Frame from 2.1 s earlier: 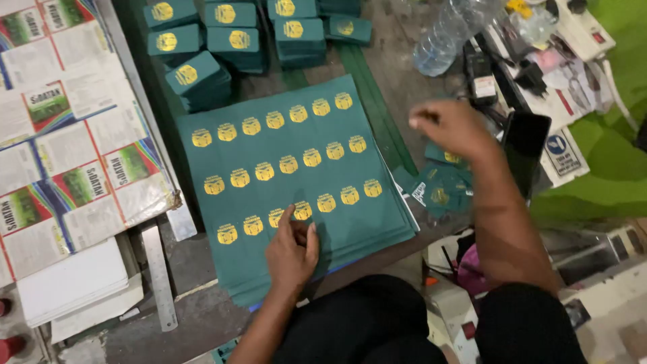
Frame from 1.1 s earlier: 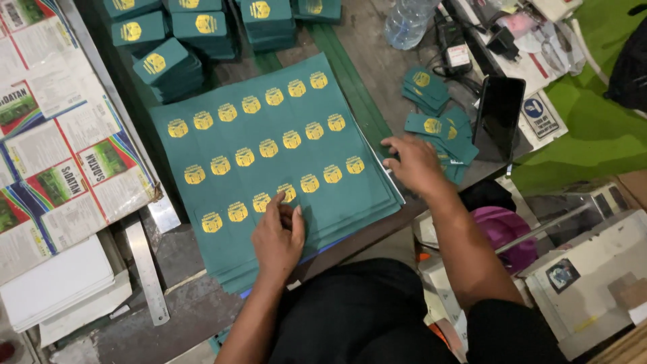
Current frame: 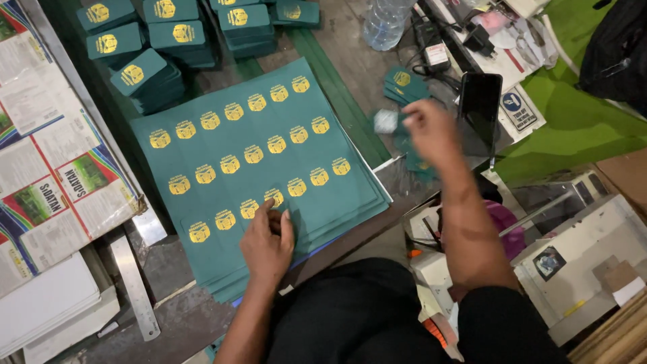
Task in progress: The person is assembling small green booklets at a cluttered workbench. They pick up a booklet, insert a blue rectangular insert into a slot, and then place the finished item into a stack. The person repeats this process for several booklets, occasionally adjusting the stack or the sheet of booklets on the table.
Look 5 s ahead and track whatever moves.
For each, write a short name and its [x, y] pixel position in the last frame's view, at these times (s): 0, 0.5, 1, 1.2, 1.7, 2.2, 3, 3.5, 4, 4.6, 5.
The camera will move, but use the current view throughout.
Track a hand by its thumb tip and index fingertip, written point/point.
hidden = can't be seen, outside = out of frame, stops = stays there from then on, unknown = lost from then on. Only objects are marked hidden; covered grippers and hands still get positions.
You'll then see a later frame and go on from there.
green card with QR code: [392, 122] [424, 161] hidden hidden hidden hidden hidden hidden hidden hidden hidden
green card with gold logo and QR code: hidden hidden hidden hidden [410, 152] [410, 159] [407, 169] [399, 180] [405, 188] [425, 170] [425, 171]
green card with gold logo: [405, 121] [405, 121] [405, 121] [399, 120] [394, 133] [384, 158] stops
bunch of green cards: [419, 154] [419, 154] [427, 130] [423, 132] [433, 139] [435, 141] [441, 161] stops
right hand: [407, 123]/[408, 113] [425, 157]/[436, 120] [395, 153]/[425, 104] [400, 155]/[420, 116] [410, 168]/[423, 154] [410, 177]/[423, 158] [403, 186]/[416, 165] [415, 181]/[415, 166] [415, 212]/[412, 184] [438, 178]/[436, 165] [439, 179]/[435, 167]

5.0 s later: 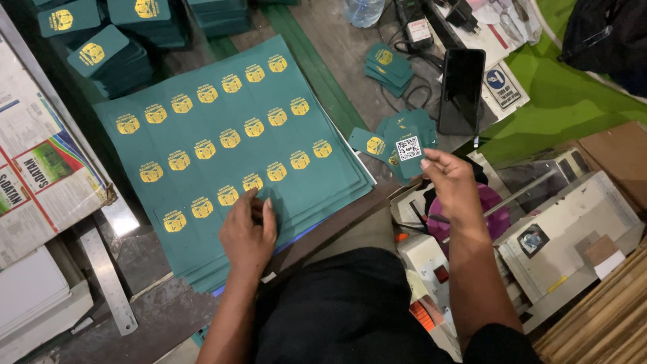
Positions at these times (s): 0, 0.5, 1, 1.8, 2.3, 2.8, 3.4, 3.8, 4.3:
green card with gold logo and QR code: [409, 155] [405, 156] [401, 154] [413, 142] [422, 98] [394, 67] stops
right hand: [424, 163]/[420, 151] [419, 170]/[421, 145] [416, 177]/[412, 156] [439, 154]/[429, 156] [431, 119]/[433, 115] [401, 118]/[410, 103] [385, 158]/[384, 143] [386, 160]/[384, 147] [369, 163]/[366, 143]

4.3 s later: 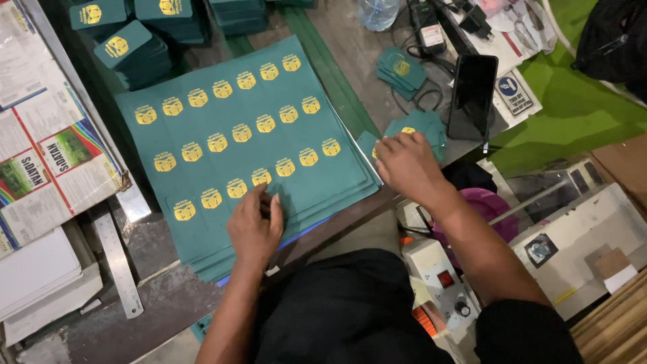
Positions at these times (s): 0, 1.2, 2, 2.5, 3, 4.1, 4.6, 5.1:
green card with gold logo: [370, 147] [410, 170] hidden hidden hidden hidden hidden hidden
bunch of green cards: [421, 129] [415, 135] [412, 134] [401, 158] [395, 155] [349, 161] [269, 203] [264, 220]
left hand: [275, 197]/[265, 185] [276, 195]/[268, 184] [277, 197]/[268, 185] [276, 206]/[264, 193] [272, 204]/[260, 193] [284, 202]/[261, 178] [298, 197]/[280, 171] [293, 196]/[289, 169]
right hand: [378, 164]/[376, 144] [434, 157]/[434, 147] [406, 163]/[424, 106] [408, 170]/[415, 115] [405, 161]/[412, 107] [347, 163]/[358, 112] [306, 196]/[304, 147] [294, 201]/[307, 151]

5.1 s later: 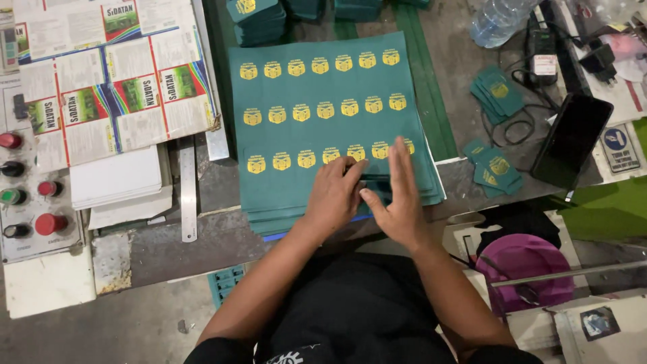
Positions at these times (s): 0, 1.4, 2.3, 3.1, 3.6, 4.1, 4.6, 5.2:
bunch of green cards: [375, 182] [358, 175] [360, 176] [361, 177] [375, 187] [377, 176] [361, 184] [175, 190]
small bunch of green cards: [495, 169] [503, 170] [479, 173] [479, 177] [397, 164] hidden hidden hidden
left hand: [361, 186]/[366, 160] [353, 179]/[349, 172] [354, 182]/[350, 174] [354, 182]/[350, 174] [367, 195]/[363, 175] [360, 195]/[361, 165] [347, 202]/[353, 181] [162, 204]/[145, 194]
right hand: [364, 189]/[392, 146] [495, 189]/[523, 160] [471, 193]/[498, 166] [472, 196]/[496, 173] [418, 174]/[417, 160] [385, 183]/[392, 155] [376, 188]/[369, 173] [361, 199]/[365, 171]

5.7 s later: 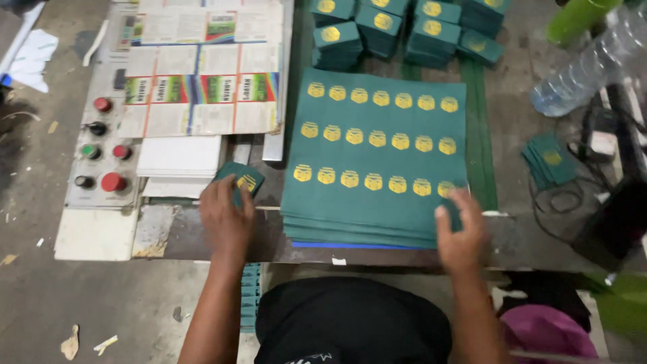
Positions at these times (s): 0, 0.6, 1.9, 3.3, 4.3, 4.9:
stack of green printed sheets: [376, 152] [359, 149] [372, 192] [393, 119] [387, 119] [387, 120]
bunch of green cards: [240, 182] [219, 196] stops
left hand: [242, 185]/[232, 176] [283, 184]/[263, 167] [285, 188]/[289, 196] [284, 134]/[267, 102] [264, 109]/[253, 59] [263, 109]/[240, 49]
right hand: [440, 210]/[452, 193] [450, 170]/[464, 164] [456, 228]/[451, 208] [477, 140]/[485, 118] [528, 115]/[558, 67] [519, 140]/[538, 69]

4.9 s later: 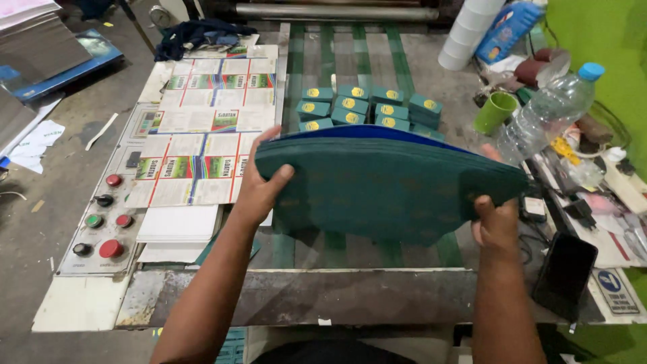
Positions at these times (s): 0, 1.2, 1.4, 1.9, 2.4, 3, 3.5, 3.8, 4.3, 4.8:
stack of green printed sheets: [382, 184] [385, 181] [388, 178] [381, 200] [376, 206] [377, 203] [374, 222] [370, 220] [362, 229] [357, 245]
left hand: [292, 169]/[277, 129] [293, 194]/[285, 172] [295, 195]/[286, 172] [295, 207]/[287, 188] [292, 210]/[285, 190] [294, 208]/[289, 191] [293, 223]/[290, 212] [293, 225]/[291, 219] [301, 225]/[295, 231] [303, 240]/[284, 253]
right hand: [482, 199]/[488, 153] [451, 219]/[459, 212] [448, 222]/[455, 220] [429, 235]/[440, 219] [428, 238]/[433, 231] [440, 234]/[438, 230] [444, 249]/[442, 245] [429, 248]/[435, 240] [427, 245]/[428, 239] [416, 252]/[419, 250]

